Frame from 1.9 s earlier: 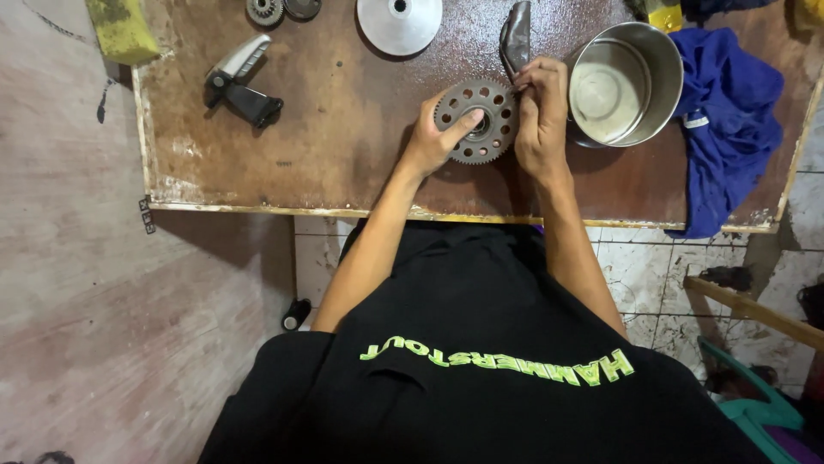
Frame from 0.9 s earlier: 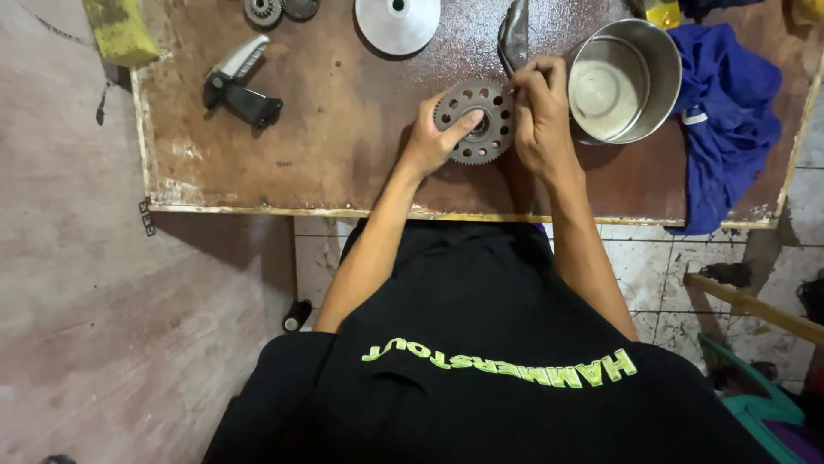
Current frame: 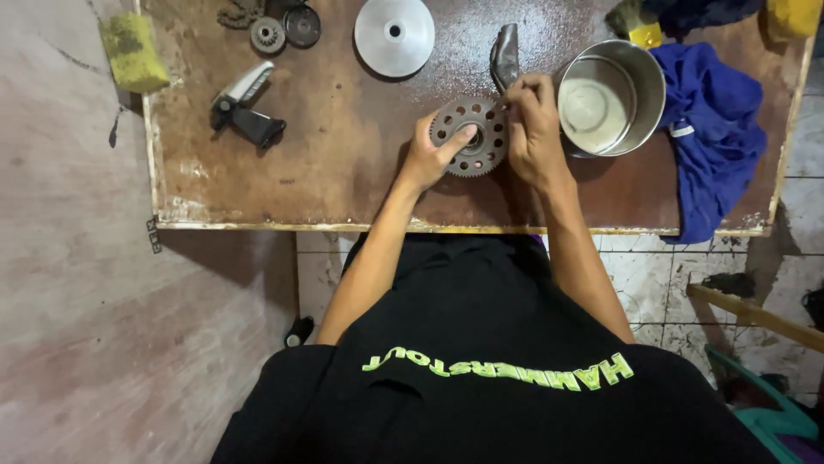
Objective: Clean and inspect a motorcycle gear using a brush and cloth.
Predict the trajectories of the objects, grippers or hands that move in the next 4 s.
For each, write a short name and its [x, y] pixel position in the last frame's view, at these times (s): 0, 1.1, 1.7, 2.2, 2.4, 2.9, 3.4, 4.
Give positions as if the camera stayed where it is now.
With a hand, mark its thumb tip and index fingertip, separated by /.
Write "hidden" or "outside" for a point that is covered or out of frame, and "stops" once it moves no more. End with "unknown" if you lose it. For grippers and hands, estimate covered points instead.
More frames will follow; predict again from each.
folded gray sandpaper sheet: [506, 103] [526, 96] [512, 101] [508, 109] [502, 98] [508, 104] stops
right hand: [521, 114]/[506, 103] [542, 108]/[529, 96] [531, 111]/[517, 96] [529, 113]/[511, 98] [518, 106]/[506, 101] [532, 115]/[514, 98] [531, 116]/[512, 110] [530, 116]/[515, 106]

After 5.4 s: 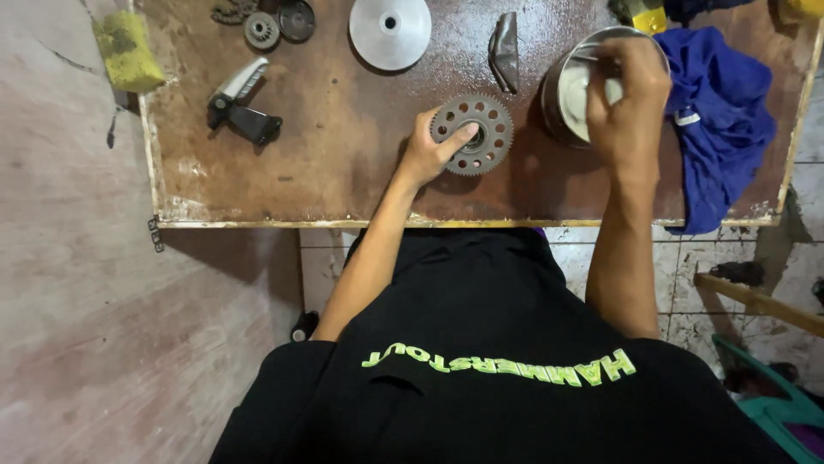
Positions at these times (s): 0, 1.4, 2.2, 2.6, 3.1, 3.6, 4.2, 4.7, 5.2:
large perforated metal gear: [471, 134] [471, 138] [470, 140] [470, 141] [479, 125] [479, 103] [479, 98] [478, 90] [478, 79]
folded gray sandpaper sheet: [592, 55] [519, 99] [514, 103] [522, 109] [596, 95] [583, 87] [593, 71] [631, 67] [496, 50]
left hand: [473, 128]/[477, 119] [470, 129]/[477, 121] [471, 131]/[477, 125] [470, 133]/[478, 123] [482, 109]/[467, 105] [466, 73]/[452, 57] [502, 144]/[438, 60] [494, 131]/[452, 50] [480, 118]/[453, 53]
right hand: [606, 76]/[605, 56] [523, 105]/[519, 95] [517, 110]/[513, 96] [527, 112]/[517, 105] [604, 90]/[617, 75] [591, 93]/[605, 87] [594, 82]/[617, 66] [629, 77]/[645, 63] [515, 76]/[505, 36]

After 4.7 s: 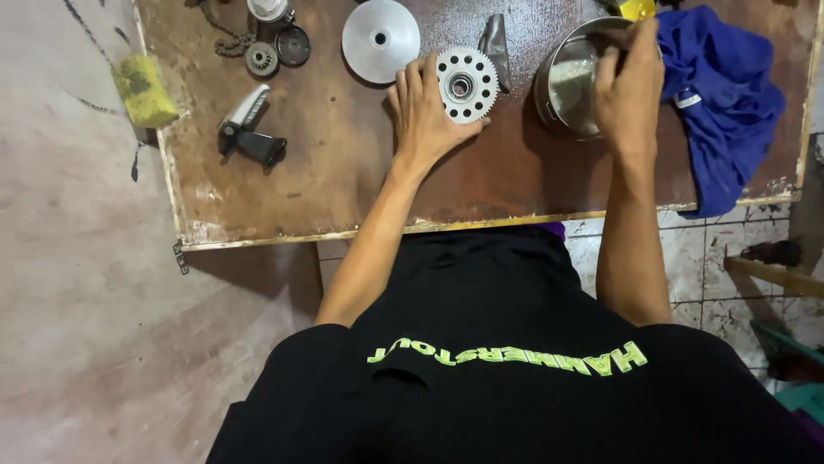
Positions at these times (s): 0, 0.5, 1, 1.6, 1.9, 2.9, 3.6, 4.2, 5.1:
large perforated metal gear: [462, 85] [461, 74] [460, 74] [454, 76] [451, 77] [458, 72] [455, 76] [454, 75] [468, 64]
folded gray sandpaper sheet: [610, 45] [474, 44] [456, 56] [463, 42] [476, 42] [471, 71] [460, 40] [457, 33] [444, 75]
left hand: [483, 123]/[432, 50] [467, 112]/[434, 52] [445, 100]/[404, 44] [448, 95]/[407, 49] [459, 100]/[406, 52] [467, 109]/[409, 61] [442, 100]/[402, 53] [455, 102]/[394, 48] [447, 101]/[408, 50]
right hand: [609, 56]/[624, 39] [495, 67]/[480, 30] [443, 123]/[436, 83] [439, 106]/[446, 62] [444, 99]/[454, 54] [445, 147]/[467, 84] [437, 109]/[453, 55] [444, 92]/[452, 42] [443, 111]/[458, 58]

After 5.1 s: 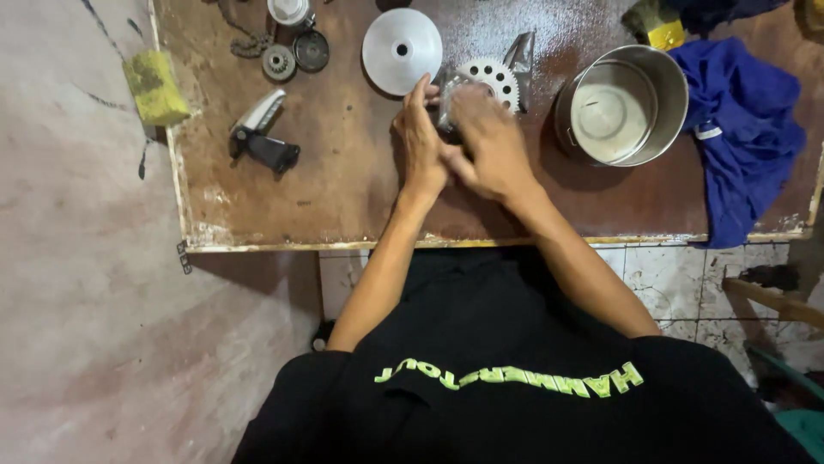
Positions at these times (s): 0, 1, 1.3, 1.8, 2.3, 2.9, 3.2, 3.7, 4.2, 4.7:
folded gray sandpaper sheet: [458, 102] [467, 108] [466, 106] [465, 101] [452, 90] [473, 99] [462, 73] [492, 84] [470, 74] [467, 93]
left hand: [459, 126]/[424, 76] [485, 147]/[478, 107] [476, 140]/[461, 87] [464, 135]/[437, 78] [457, 125]/[428, 80] [467, 136]/[426, 82] [449, 123]/[423, 79] [472, 141]/[422, 80] [469, 131]/[417, 80] [473, 140]/[417, 77]
right hand: [454, 138]/[473, 86] outside [532, 61]/[529, 27] [460, 148]/[466, 102] [440, 143]/[455, 90] [449, 162]/[470, 101] [435, 139]/[450, 82] [464, 151]/[476, 95] [452, 128]/[461, 78] [464, 150]/[466, 99]

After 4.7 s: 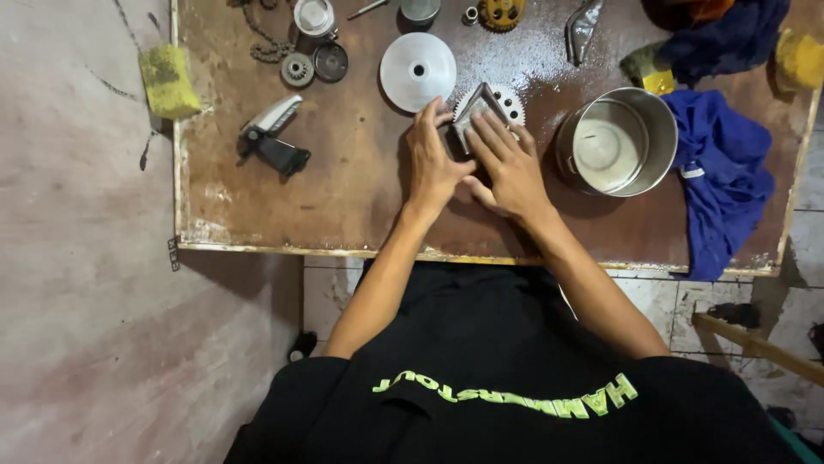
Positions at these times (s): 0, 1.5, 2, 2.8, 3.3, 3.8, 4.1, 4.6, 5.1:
folded gray sandpaper sheet: [479, 116] [472, 95] [463, 98] [511, 127] [515, 97] [466, 125] [488, 144] [513, 119] [631, 133]
left hand: [481, 160]/[435, 97] [458, 141]/[432, 100] [465, 143]/[433, 101] [484, 151]/[438, 101] [482, 157]/[444, 104] [475, 153]/[444, 101] [483, 167]/[453, 100] [486, 162]/[461, 108] [479, 141]/[490, 113]
right hand: [473, 169]/[478, 122] [461, 136]/[466, 102] [464, 142]/[458, 110] [487, 177]/[496, 141] [485, 148]/[494, 112] [465, 165]/[472, 138] [471, 192]/[481, 148] [509, 169]/[502, 134] [629, 156]/[639, 131]

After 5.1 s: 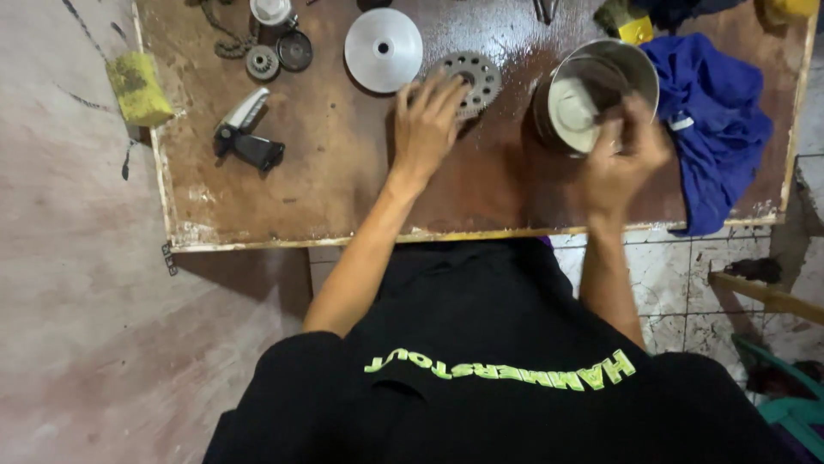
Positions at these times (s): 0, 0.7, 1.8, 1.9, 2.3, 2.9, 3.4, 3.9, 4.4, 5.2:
folded gray sandpaper sheet: [610, 90] [625, 73] [454, 65] [431, 94] [443, 65] [447, 72] [479, 110] [459, 112] [476, 91] [467, 64]
left hand: [460, 116]/[467, 85] [427, 87]/[438, 77] [389, 82]/[436, 76] [391, 82]/[438, 78] [389, 82]/[433, 79] [387, 83]/[431, 75] [399, 83]/[436, 75] [394, 93]/[430, 76] [403, 85]/[434, 73] [408, 90]/[435, 79]
right hand: [611, 115]/[619, 86] [619, 97]/[617, 66] [442, 111]/[449, 76] [435, 128]/[438, 94] [425, 113]/[438, 77] [420, 123]/[438, 86] [454, 147]/[482, 115] [450, 138]/[473, 112] [455, 126]/[477, 92] [446, 115]/[447, 84]

